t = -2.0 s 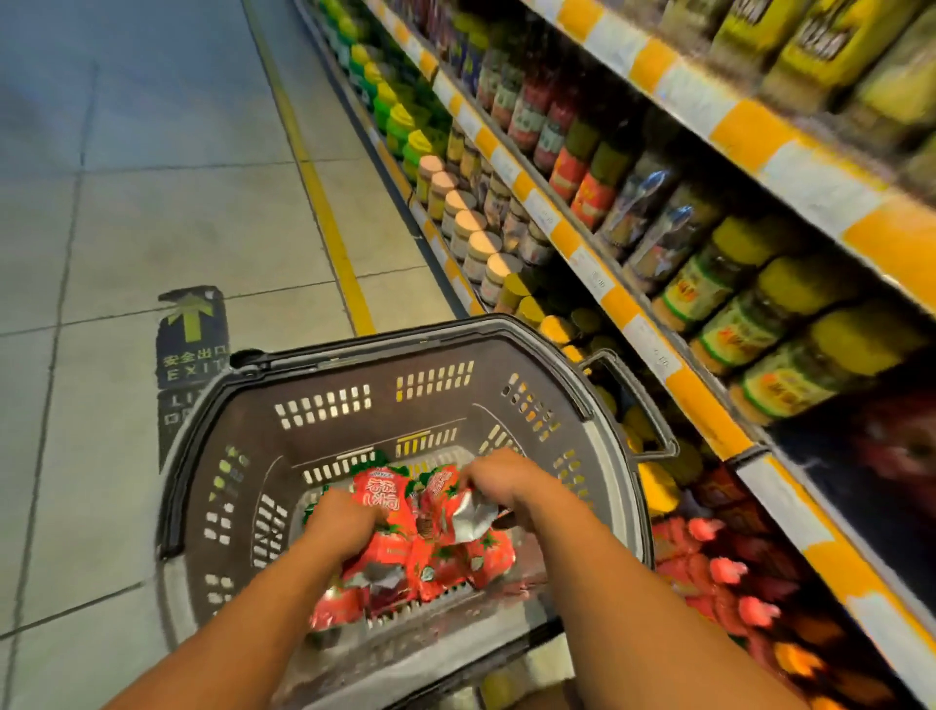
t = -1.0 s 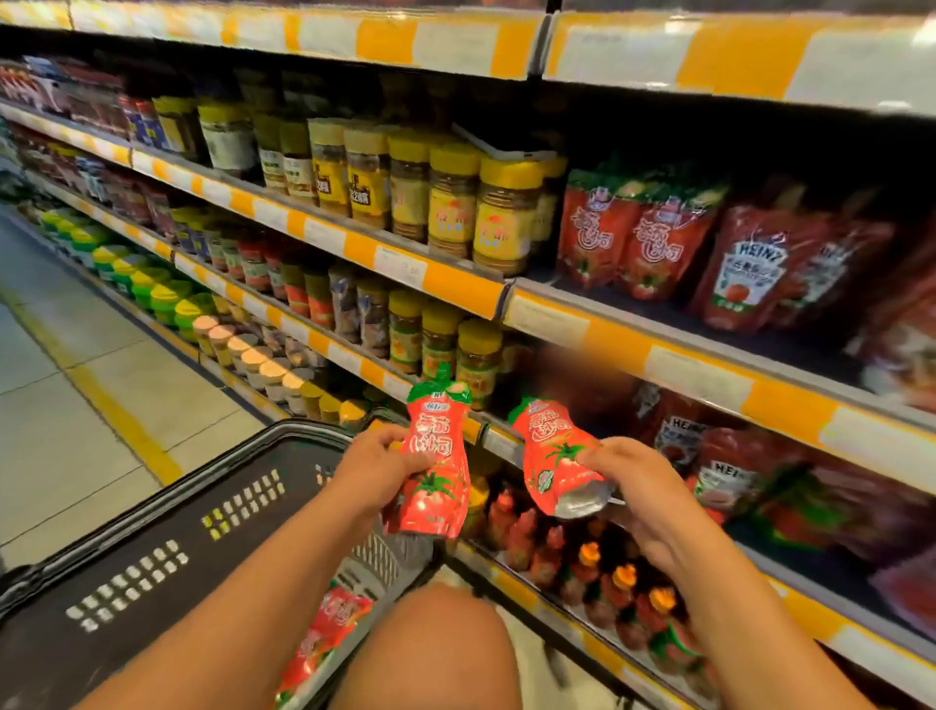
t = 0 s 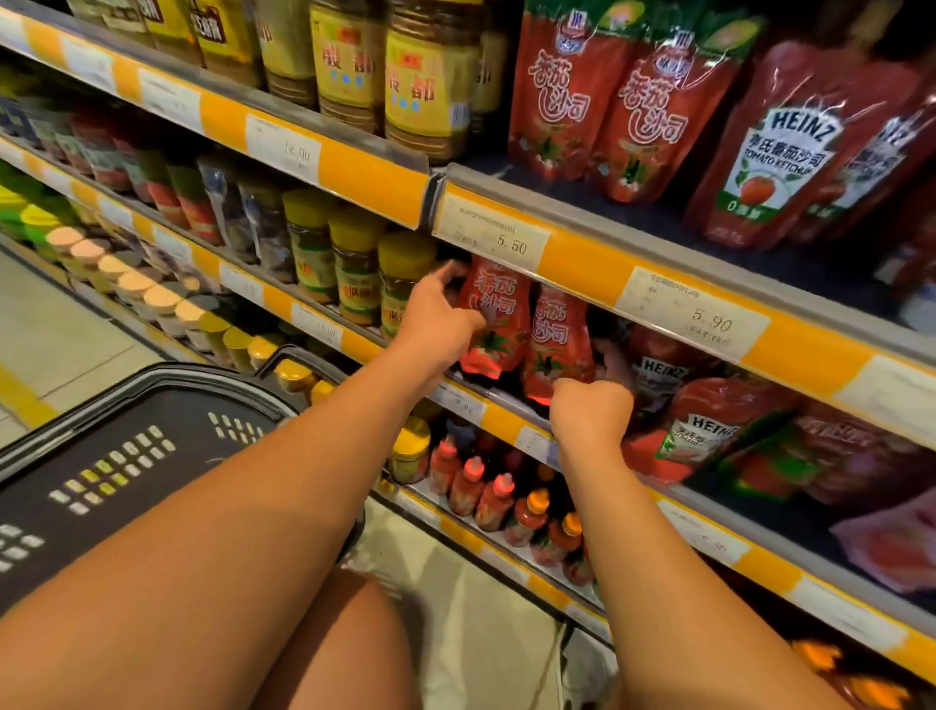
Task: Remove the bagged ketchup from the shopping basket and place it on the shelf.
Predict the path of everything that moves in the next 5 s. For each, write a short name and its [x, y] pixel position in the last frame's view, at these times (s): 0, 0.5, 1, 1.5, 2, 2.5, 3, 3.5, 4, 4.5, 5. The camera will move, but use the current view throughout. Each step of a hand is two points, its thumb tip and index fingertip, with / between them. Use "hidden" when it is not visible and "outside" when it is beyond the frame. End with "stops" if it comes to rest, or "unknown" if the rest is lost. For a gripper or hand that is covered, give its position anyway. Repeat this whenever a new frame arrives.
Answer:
red ketchup pouch with green top: [496, 312] [499, 317] [496, 316] [503, 307] [511, 292] [517, 284] [515, 284] [512, 297] stops
red ketchup pouch with green top: [557, 340] [558, 339] [558, 342] [562, 328] [562, 311] [567, 304] [565, 307] [560, 314] stops
left hand: [492, 313]/[463, 268] [480, 333]/[470, 296] [460, 347]/[440, 330] [508, 369]/[491, 370] [509, 361]/[488, 360] [519, 350]/[508, 327] [517, 351]/[505, 332] [466, 382]/[464, 361] [49, 538]/[56, 498] [51, 631]/[53, 643] [128, 679]/outside
right hand: [560, 380]/[585, 342] [566, 388]/[590, 349] [573, 393]/[598, 354] [512, 396]/[546, 365] [520, 379]/[541, 359] [527, 380]/[535, 352] [533, 380]/[535, 381] [483, 401]/[496, 354] [194, 469]/[215, 397] [169, 550]/[198, 506] [260, 590]/[272, 558]

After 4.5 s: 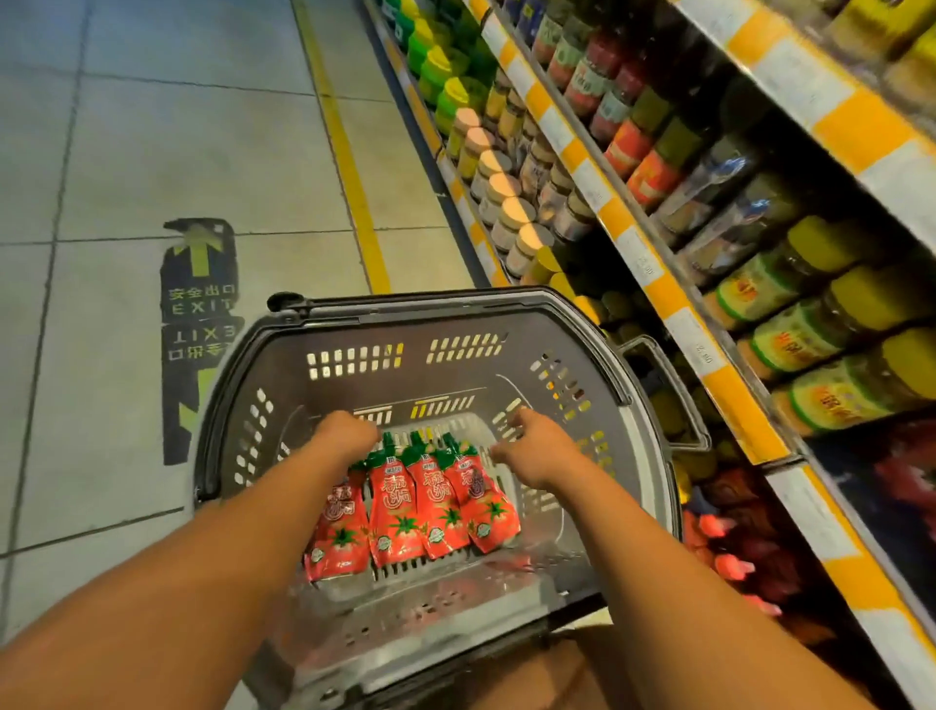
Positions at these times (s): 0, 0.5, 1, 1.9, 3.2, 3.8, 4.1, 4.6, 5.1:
red ketchup pouch with green top: [339, 524] [339, 524] [350, 518] [356, 521] [413, 431] [779, 470] [864, 506] outside [927, 463]
red ketchup pouch with green top: [480, 495] [480, 495] [478, 489] [471, 482] [568, 427] [896, 576] outside outside outside
left hand: [371, 435]/[363, 442] [367, 494]/[351, 516] [355, 520]/[334, 513] [353, 527]/[337, 519] [411, 447]/[402, 449] [798, 494]/[796, 482] [900, 522]/[888, 502] outside [928, 473]/outside
right hand: [490, 450]/[509, 424] [484, 510]/[495, 487] [482, 523]/[487, 505] [472, 511]/[480, 501] [603, 470]/[598, 455] outside outside outside outside

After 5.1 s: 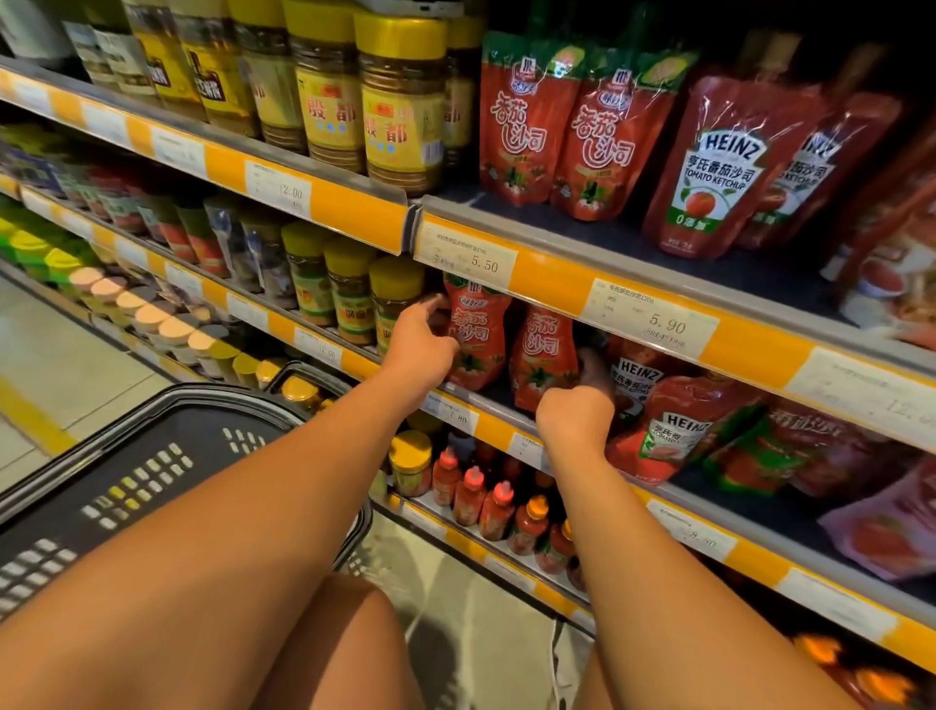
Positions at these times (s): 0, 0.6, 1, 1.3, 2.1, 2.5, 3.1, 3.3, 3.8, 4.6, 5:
red ketchup pouch with green top: [229, 671] [229, 671] [229, 671] [229, 671] [229, 671] [229, 671] [229, 671] [229, 671] [229, 668] [241, 660] [243, 657]
red ketchup pouch with green top: [265, 624] [265, 624] [265, 624] [265, 624] [265, 624] [265, 624] [265, 624] [265, 624] [265, 622] [285, 620] [279, 602]
left hand: [457, 339]/[453, 302] [461, 366]/[443, 342] [481, 396]/[472, 378] [487, 385]/[473, 369] [466, 388]/[458, 375] [247, 449]/[259, 425] [92, 605]/[82, 617] [126, 643]/[122, 656] [201, 663]/[202, 692] [228, 648]/[226, 668] [225, 656]/[218, 671]
right hand: [558, 394]/[571, 351] [554, 379]/[580, 342] [514, 420]/[530, 381] [505, 408]/[528, 386] [502, 412]/[520, 375] [396, 446]/[395, 405] [163, 534]/[182, 501] [170, 576]/[190, 544] [230, 621]/[242, 610] [240, 649]/[269, 627] [234, 636]/[250, 615]

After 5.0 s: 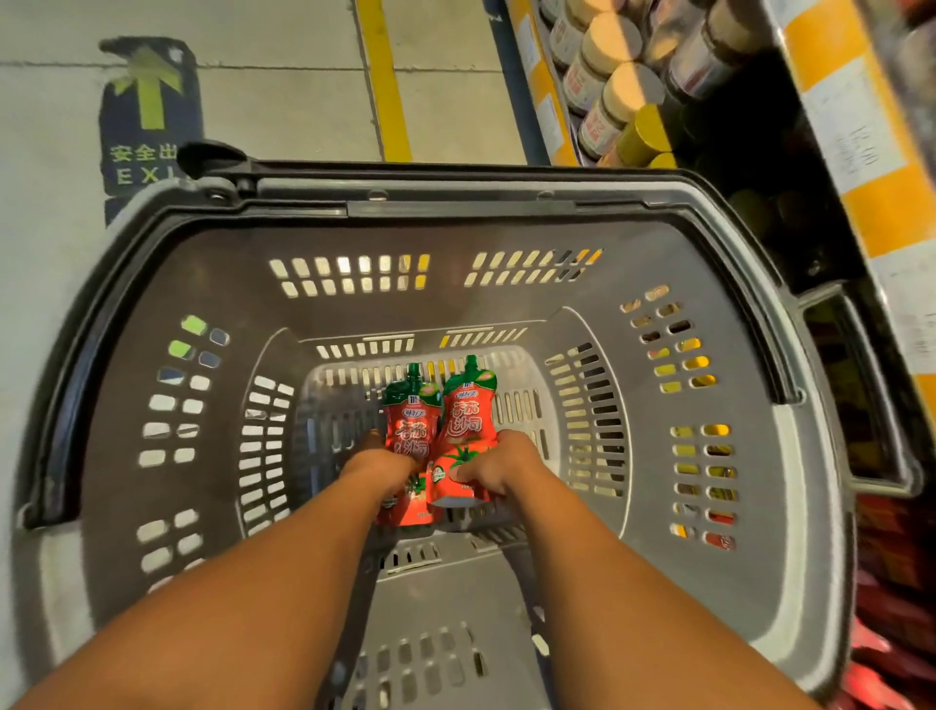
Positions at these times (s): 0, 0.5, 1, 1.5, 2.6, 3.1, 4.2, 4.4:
red ketchup pouch with green top: [411, 449] [394, 454] [435, 449] [671, 487] outside outside outside outside
red ketchup pouch with green top: [465, 436] [482, 451] [594, 507] outside outside outside outside outside
left hand: [415, 463]/[399, 462] [405, 464]/[392, 456] [454, 468]/[435, 460] [761, 554]/[724, 533] outside outside outside outside
right hand: [448, 479]/[467, 466] [483, 472]/[519, 465] [685, 590]/[759, 614] outside outside outside outside outside

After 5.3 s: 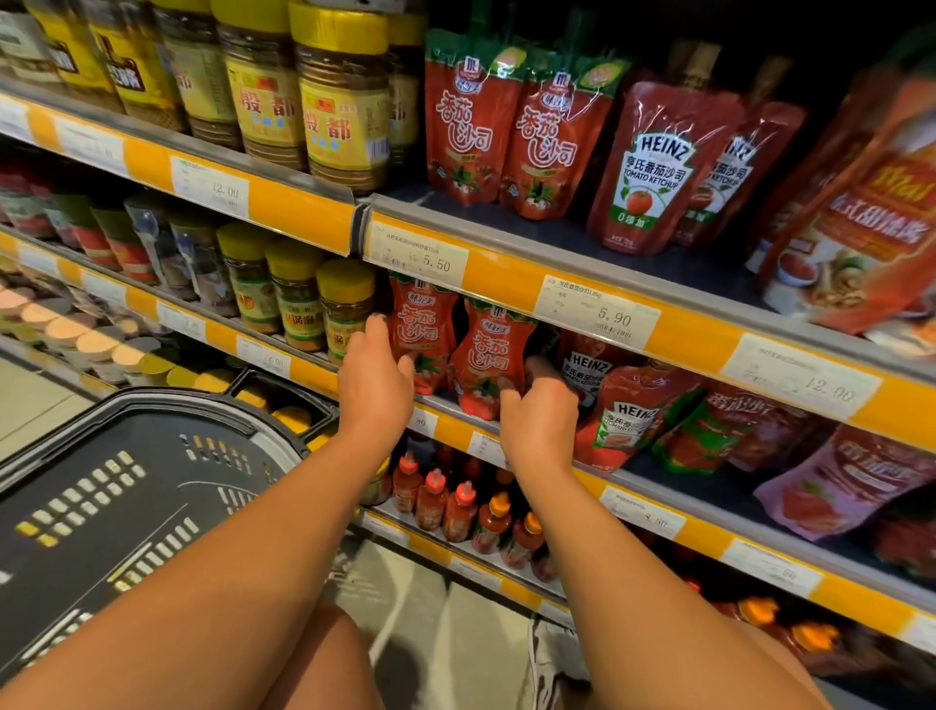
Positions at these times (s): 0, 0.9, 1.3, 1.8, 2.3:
left hand: [406, 352]/[384, 322] [585, 428]/[575, 413] [601, 421]/[574, 423] [597, 417]/[578, 410] [602, 439]/[583, 418]
right hand: [511, 380]/[533, 356] [625, 443]/[666, 435] [615, 435]/[656, 472] [613, 435]/[656, 465] [654, 472]/[678, 455]

